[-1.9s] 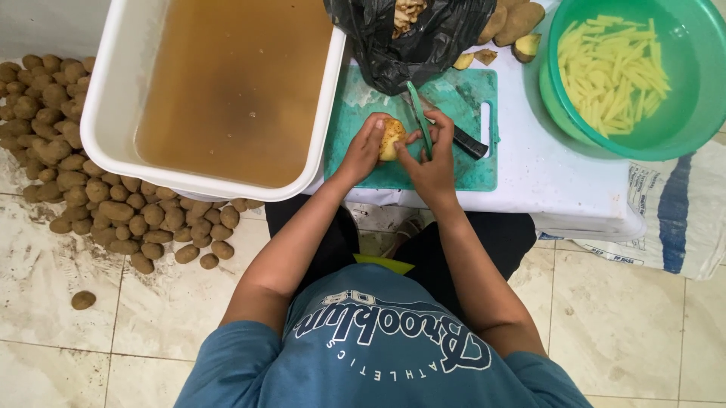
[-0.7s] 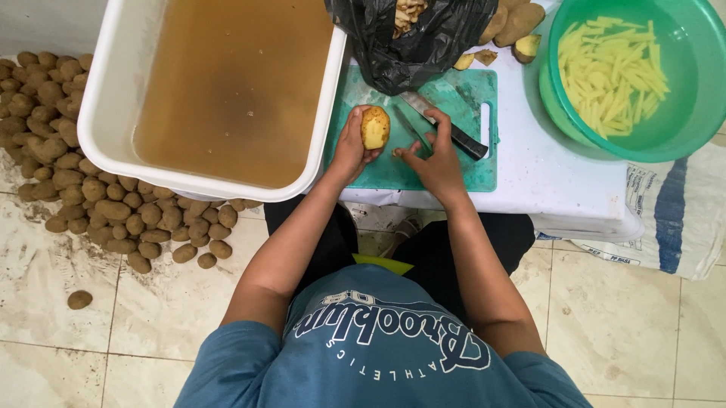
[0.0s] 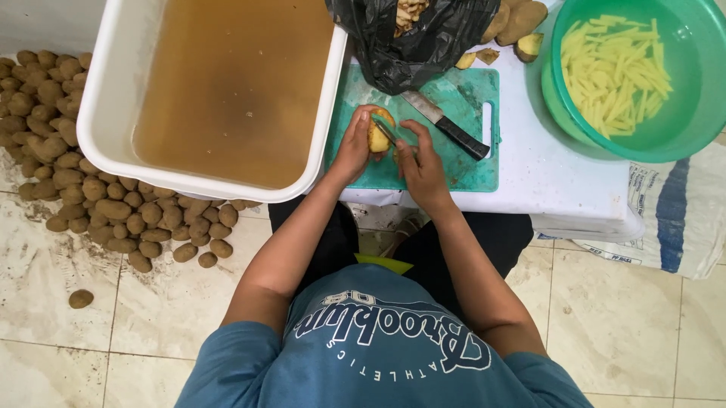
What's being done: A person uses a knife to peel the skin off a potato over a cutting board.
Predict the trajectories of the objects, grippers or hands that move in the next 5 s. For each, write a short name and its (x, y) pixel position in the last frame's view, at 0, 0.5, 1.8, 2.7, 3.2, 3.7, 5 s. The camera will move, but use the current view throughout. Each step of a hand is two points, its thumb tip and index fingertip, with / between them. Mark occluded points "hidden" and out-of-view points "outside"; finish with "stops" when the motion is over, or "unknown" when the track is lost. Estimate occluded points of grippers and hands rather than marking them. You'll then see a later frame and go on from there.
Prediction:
partly peeled potato: (380, 130) (382, 136) (391, 147) (376, 123) stops
green vegetable peeler: (389, 134) (388, 138) (413, 130) (390, 139) (391, 139) (409, 128) (411, 136)
left hand: (363, 112)/(379, 109) (367, 113)/(390, 115) (386, 121)/(402, 121) (367, 106)/(376, 113) (366, 104)/(378, 102) stops
right hand: (403, 142)/(400, 124) (399, 149)/(396, 119) (425, 136)/(415, 129) (403, 146)/(400, 128) (404, 146)/(403, 129) (419, 140)/(412, 132) (417, 145)/(407, 148)

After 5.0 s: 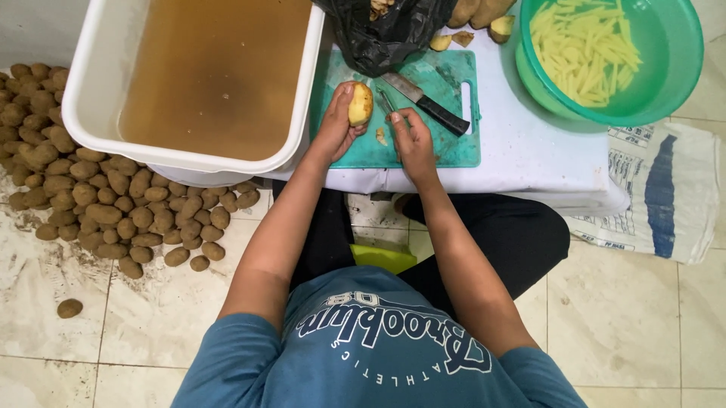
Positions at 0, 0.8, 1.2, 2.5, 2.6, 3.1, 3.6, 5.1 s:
green vegetable peeler: (389, 108) (390, 104) (389, 104) (387, 107) (383, 107) (374, 112) stops

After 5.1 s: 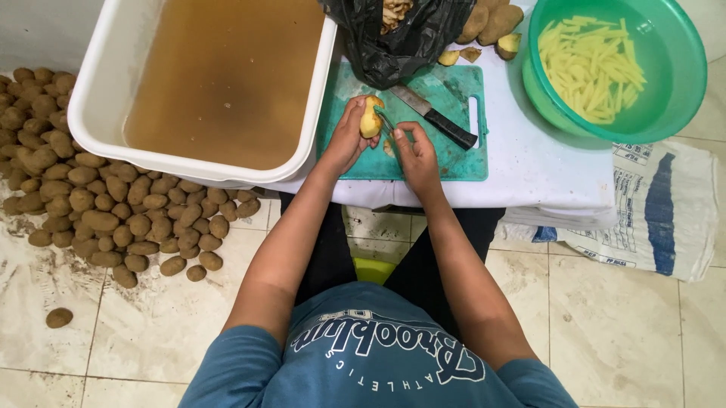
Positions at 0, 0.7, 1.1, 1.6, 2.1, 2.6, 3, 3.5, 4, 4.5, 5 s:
partly peeled potato: (371, 118) (370, 117) (379, 113) (374, 112) (374, 109) (376, 116) (377, 116) (378, 116) (378, 115) (380, 119) (385, 125)
left hand: (363, 100)/(373, 98) (361, 101)/(372, 91) (371, 95)/(380, 91) (365, 93)/(375, 89) (359, 91)/(374, 88) (366, 93)/(382, 93) (369, 94)/(384, 93) (372, 96)/(384, 89) (363, 94)/(381, 99) (369, 95)/(386, 100) (377, 101)/(397, 99)
right hand: (400, 132)/(393, 131) (391, 133)/(390, 125) (404, 128)/(399, 121) (404, 124)/(398, 116) (394, 130)/(397, 110) (394, 133)/(389, 108) (397, 130)/(390, 109) (405, 126)/(406, 101) (390, 136)/(391, 105) (398, 129)/(395, 103) (407, 128)/(409, 101)

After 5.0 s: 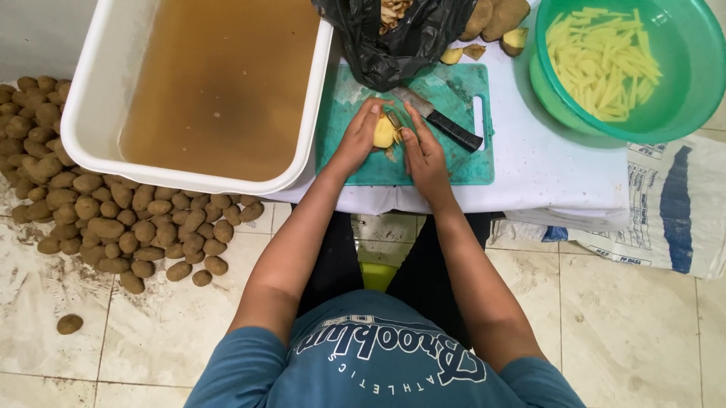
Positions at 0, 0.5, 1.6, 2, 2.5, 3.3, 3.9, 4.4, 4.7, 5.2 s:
partly peeled potato: (385, 130) (384, 132) (373, 125) (372, 125) (383, 142) stops
green vegetable peeler: (396, 122) (393, 126) (409, 116) (411, 126) (416, 116) (421, 117) (421, 116) (425, 118) (415, 118) (411, 116)
left hand: (377, 106)/(397, 102) (373, 107)/(395, 102) (368, 103)/(385, 99) (367, 101)/(383, 100) (391, 130)/(405, 126) (392, 129)/(403, 123) (393, 130)/(398, 107) (389, 126)/(398, 111) (392, 131)/(406, 123) (391, 131)/(406, 122)
right hand: (408, 133)/(409, 105) (407, 139)/(402, 117) (422, 124)/(408, 117) (390, 132)/(395, 142) (407, 130)/(413, 114) (409, 139)/(421, 118) (417, 132)/(427, 117) (411, 134)/(430, 116) (403, 144)/(421, 117) (411, 137)/(420, 120)

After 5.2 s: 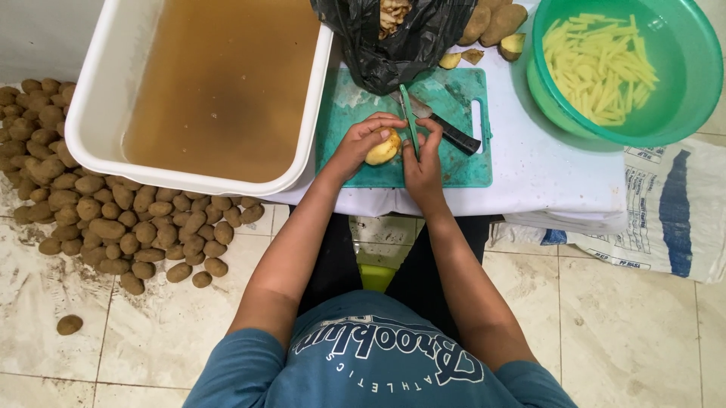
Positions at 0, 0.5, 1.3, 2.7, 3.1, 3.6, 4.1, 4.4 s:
partly peeled potato: (382, 147) (378, 142) (382, 149) (383, 152) (376, 143) (372, 144) (366, 127) (378, 124)
green vegetable peeler: (410, 119) (416, 116) (425, 120) (419, 114) (419, 118) (419, 118) (408, 125) (410, 119)
left hand: (390, 133)/(404, 124) (384, 129)/(404, 119) (388, 133)/(403, 129) (388, 138)/(399, 117) (377, 126)/(389, 108) (371, 125)/(388, 109) (360, 111)/(374, 105) (373, 119)/(380, 97)
right hand: (409, 140)/(418, 122) (414, 136)/(423, 118) (419, 139)/(426, 120) (415, 124)/(423, 119) (405, 134)/(422, 122) (402, 138)/(421, 121) (399, 146)/(415, 120) (412, 130)/(417, 121)

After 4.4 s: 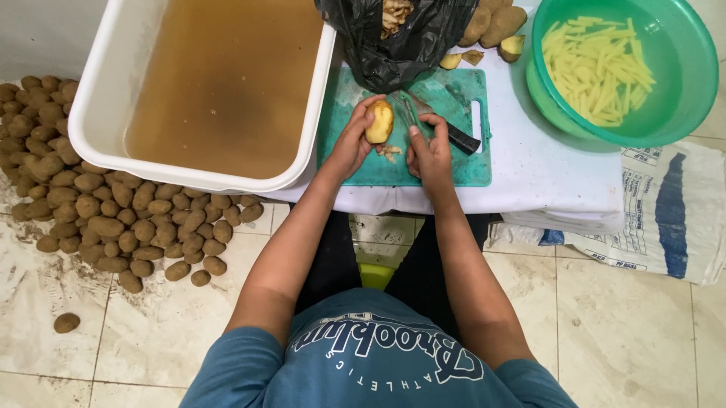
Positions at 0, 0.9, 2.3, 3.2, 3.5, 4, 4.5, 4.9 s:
partly peeled potato: (379, 122) (384, 129) (390, 145) (396, 146) (386, 132) (382, 129) (385, 137) (384, 136)
green vegetable peeler: (411, 118) (390, 129) (400, 135) (412, 130) (424, 119) (418, 134) (392, 134) (391, 135)
left hand: (374, 118)/(381, 96) (396, 153)/(393, 110) (392, 167)/(403, 127) (395, 171)/(400, 128) (390, 151)/(387, 108) (391, 151)/(382, 105) (390, 160)/(393, 117) (389, 160)/(394, 123)
right hand: (413, 129)/(418, 119) (403, 141)/(401, 115) (411, 141)/(405, 129) (423, 136)/(413, 128) (435, 129)/(425, 119) (421, 135)/(415, 123) (404, 141)/(401, 116) (403, 140)/(396, 120)

